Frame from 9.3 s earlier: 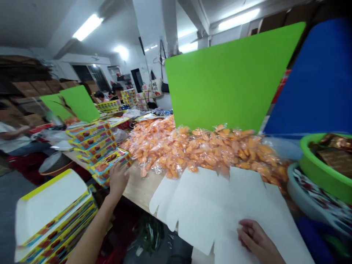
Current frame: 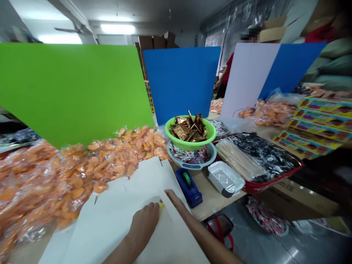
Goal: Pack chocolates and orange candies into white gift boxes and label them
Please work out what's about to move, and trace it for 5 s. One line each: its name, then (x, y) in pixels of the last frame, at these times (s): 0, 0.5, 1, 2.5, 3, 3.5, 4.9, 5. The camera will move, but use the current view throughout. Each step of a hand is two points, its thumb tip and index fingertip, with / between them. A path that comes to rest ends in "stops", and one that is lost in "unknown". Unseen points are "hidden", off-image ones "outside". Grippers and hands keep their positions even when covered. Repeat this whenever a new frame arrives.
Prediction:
folding gift box with white interior and colorful print: (146, 213) (145, 199) (148, 199) (150, 197) (147, 192) stops
clear packet of wooden skewers: hidden (236, 155) (196, 159) (150, 190) stops
foil tray: (225, 177) (225, 177) hidden (224, 174) (173, 181) (167, 191) (197, 179) (197, 179)
left hand: (152, 211)/(155, 211) (123, 200)/(125, 198) (125, 198)/(124, 192) (126, 194)/(124, 189) (149, 203)/(144, 188) (158, 197)/(157, 198) (180, 184)/(184, 183) (181, 185)/(185, 183)
right hand: (168, 196)/(163, 193) (237, 160)/(237, 160) (211, 165)/(209, 165) (220, 175)/(222, 178) (178, 185)/(179, 190) (198, 156)/(198, 157) (242, 141)/(238, 139) (244, 143)/(239, 139)

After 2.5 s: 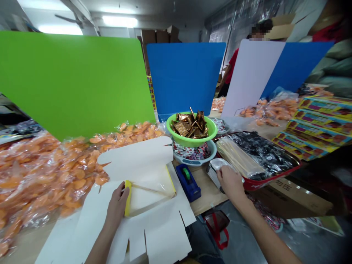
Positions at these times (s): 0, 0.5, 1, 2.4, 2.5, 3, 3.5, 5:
foil tray: (223, 170) (174, 173) (168, 183) (196, 173) (197, 173) (199, 167) (199, 166) (159, 193)
white and purple sachet: hidden hidden hidden (195, 174) (195, 174) (198, 169) (198, 167) (161, 193)
left hand: (127, 186)/(124, 182) (149, 194)/(146, 179) (158, 189)/(157, 190) (180, 178)/(184, 177) (180, 179)/(184, 177) (187, 173)/(188, 171) (187, 171)/(188, 170) (157, 191)/(158, 181)
right hand: (219, 171)/(220, 174) (179, 178)/(179, 183) (198, 152)/(198, 153) (242, 139)/(238, 137) (244, 141)/(240, 137) (248, 139)/(245, 139) unknown

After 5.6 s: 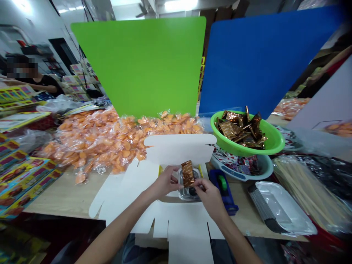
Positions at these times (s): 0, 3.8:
foil tray: (190, 185) (197, 184)
gold foil chocolate packet: (188, 174) (187, 182)
left hand: (182, 187)/(180, 171) (86, 161)/(97, 146)
right hand: (196, 186)/(194, 186) (147, 188)/(149, 178)

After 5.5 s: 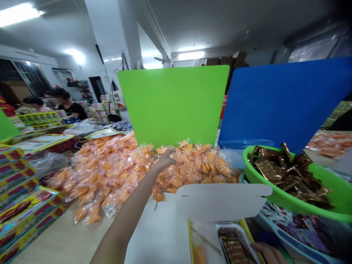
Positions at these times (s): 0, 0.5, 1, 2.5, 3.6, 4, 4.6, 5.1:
folding gift box with white interior and colorful print: (217, 238) (217, 238) (217, 238) (220, 262) (219, 263) outside outside (203, 257)
foil tray: (235, 246) (235, 246) (227, 259) outside outside hidden hidden hidden
pair of wrapped orange candies: hidden (177, 158) hidden outside outside hidden hidden hidden
left hand: (175, 163)/(175, 153) (183, 154)/(181, 154) unknown

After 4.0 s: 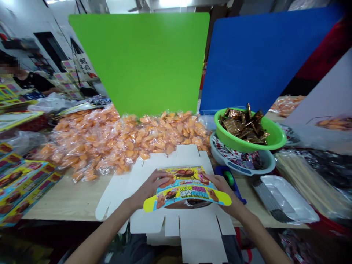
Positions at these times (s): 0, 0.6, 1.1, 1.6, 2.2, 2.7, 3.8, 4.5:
folding gift box with white interior and colorful print: (186, 187) (182, 194) (174, 182) (174, 168) (175, 169) (174, 169) (174, 172) (174, 172)
left hand: (164, 200)/(171, 181) (162, 208)/(172, 193) (155, 187)/(159, 177) (161, 174)/(156, 165) (161, 174)/(157, 165) (161, 173)/(156, 163) (152, 167)/(153, 173) (156, 167)/(154, 167)
right hand: (209, 193)/(204, 177) (209, 199)/(202, 183) (197, 174)/(199, 175) (199, 150)/(201, 158) (198, 153)/(197, 158) (195, 160)/(193, 154) (192, 169)/(192, 156) (192, 158)/(192, 156)

